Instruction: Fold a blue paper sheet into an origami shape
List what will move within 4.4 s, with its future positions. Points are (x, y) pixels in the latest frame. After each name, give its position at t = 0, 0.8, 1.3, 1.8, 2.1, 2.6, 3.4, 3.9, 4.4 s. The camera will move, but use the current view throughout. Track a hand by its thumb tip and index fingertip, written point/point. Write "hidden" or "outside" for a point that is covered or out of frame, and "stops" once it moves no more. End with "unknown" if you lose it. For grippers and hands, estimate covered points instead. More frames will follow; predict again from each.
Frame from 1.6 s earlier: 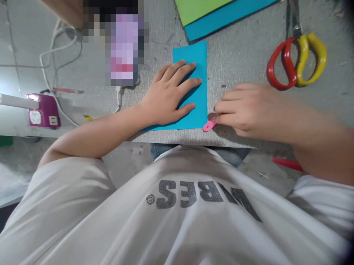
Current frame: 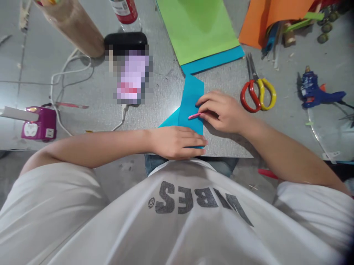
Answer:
pink folding knife: (195, 116) (196, 123) (201, 136) (198, 112) (200, 95) (205, 75) (197, 79) (198, 94) hidden
left hand: (192, 155)/(201, 157) (192, 134)/(193, 119) (193, 145)/(193, 104) (192, 143)/(191, 99) stops
right hand: (199, 115)/(196, 117) (198, 123)/(196, 125) (202, 135)/(208, 138) (202, 112)/(205, 117) (200, 98)/(207, 103) (202, 80)/(207, 85) (199, 82)/(197, 85) (199, 91)/(201, 97) unknown

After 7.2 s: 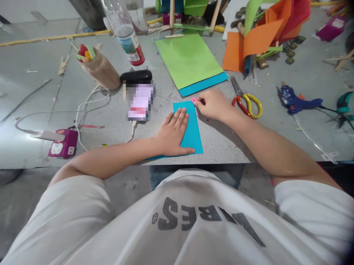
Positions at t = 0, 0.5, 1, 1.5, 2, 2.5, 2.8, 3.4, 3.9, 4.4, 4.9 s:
blue paper sheet: (188, 134) (187, 135) (187, 137) (196, 135) (201, 126) (190, 124) (189, 138) (190, 139) (189, 139) (191, 138) (192, 137)
pink folding knife: (195, 101) (217, 94) (221, 95) stops
left hand: (195, 152)/(188, 115) (197, 148)/(191, 114) (189, 154)/(190, 127) (186, 164)/(178, 148) (187, 145)/(187, 126) (177, 135)/(183, 125) (177, 139)/(183, 130) (191, 139)/(189, 125) (191, 143)/(191, 124) stops
right hand: (193, 99)/(199, 108) (213, 92)/(217, 93) (181, 129)/(177, 106) (199, 110)/(209, 110) unknown

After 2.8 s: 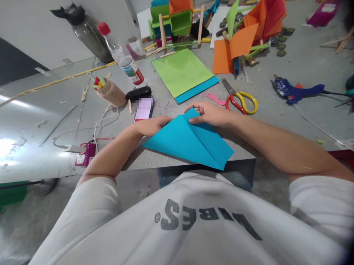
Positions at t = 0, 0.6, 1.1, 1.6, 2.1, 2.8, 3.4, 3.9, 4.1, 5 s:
blue paper sheet: (187, 140) (191, 142) (189, 141) (191, 140) (191, 139) (194, 136) (195, 136) (195, 136) (196, 137) (188, 136)
left hand: (175, 141)/(182, 133) (191, 141)/(189, 129) (191, 144)/(190, 127) (190, 144)/(191, 128) (189, 146)/(190, 127) (194, 144)/(194, 123) (194, 149)/(194, 121) (194, 150)/(193, 120) (193, 150)/(196, 124) (192, 151)/(199, 136)
right hand: (185, 126)/(186, 116) (199, 119)/(196, 118) (196, 116)/(200, 120) (196, 117)/(201, 122) (198, 115)/(203, 117) (206, 113)/(206, 109) (209, 111)/(204, 101) (209, 112)/(205, 108) (209, 115)/(206, 113) (212, 123)/(208, 124)

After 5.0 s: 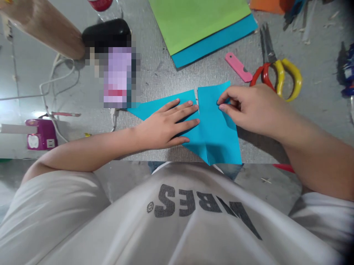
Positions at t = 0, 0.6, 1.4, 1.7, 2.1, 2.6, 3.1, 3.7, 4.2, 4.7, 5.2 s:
blue paper sheet: (185, 121) (181, 117) (177, 112) (176, 111) (172, 114) (171, 115) (168, 117) (170, 118) (171, 117) stops
blue paper strip: (220, 124) (218, 122) (220, 120) (220, 118) (220, 116) (216, 114) (218, 111) (221, 104) outside outside outside
left hand: (188, 143)/(200, 124) (187, 140)/(197, 140) (186, 140)/(201, 142) (189, 144)/(201, 146) (187, 160)/(200, 150) (186, 165)/(205, 149) (186, 161)/(204, 152) (187, 160)/(210, 152) (190, 159)/(213, 149) stops
right hand: (222, 108)/(216, 107) (213, 115)/(220, 115) (216, 127)/(221, 121) (211, 131)/(222, 128) (215, 131)/(223, 131) (219, 135)/(224, 132) (218, 141)/(222, 132) (220, 125)/(233, 127) (261, 40)/(253, 44) outside outside

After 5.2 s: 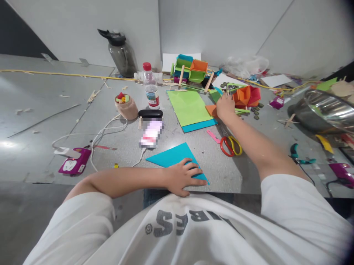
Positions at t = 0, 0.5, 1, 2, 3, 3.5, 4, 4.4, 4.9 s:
blue paper sheet: (177, 156) (177, 156) (180, 156) (195, 161) (201, 149) (196, 143) (201, 138) (203, 137) (204, 131)
blue paper strip: (219, 93) (217, 97) (222, 100) (222, 100) (222, 100) hidden hidden hidden hidden
left hand: (190, 194)/(205, 183) (192, 197)/(204, 181) (192, 197)/(203, 180) (181, 152)/(193, 150) (187, 144)/(182, 144) (181, 139)/(180, 137) (185, 144)/(183, 132) (186, 139)/(178, 141) (188, 140)/(173, 144)
right hand: (218, 102)/(218, 97) (211, 110)/(209, 107) (204, 114)/(210, 107) (213, 162)/(208, 151) (215, 143)/(210, 143) (211, 147)/(205, 143) (214, 146)/(210, 137) (217, 147)/(209, 145) (218, 141)/(219, 149)

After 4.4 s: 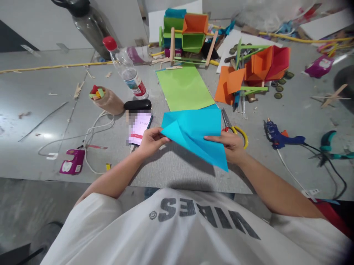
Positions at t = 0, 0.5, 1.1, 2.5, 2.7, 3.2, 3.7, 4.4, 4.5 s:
blue paper sheet: (195, 132) (194, 127) (191, 136) (177, 169) (177, 167) (178, 166) (180, 166) (184, 153) (185, 151)
left hand: (172, 138)/(167, 138) (170, 141)/(160, 142) (172, 138)/(157, 143) (185, 167)/(175, 166) (185, 165)/(176, 165) (185, 164)/(174, 166) (187, 166)/(176, 166) (187, 155)/(177, 157) (187, 154)/(179, 156)
right hand: (210, 146)/(202, 141) (210, 139)/(215, 145) (206, 137)/(218, 139) (182, 148)/(189, 152) (184, 147)/(190, 151) (184, 143)/(192, 150) (187, 141)/(193, 148) (184, 146)/(193, 139) (180, 149)/(189, 148)

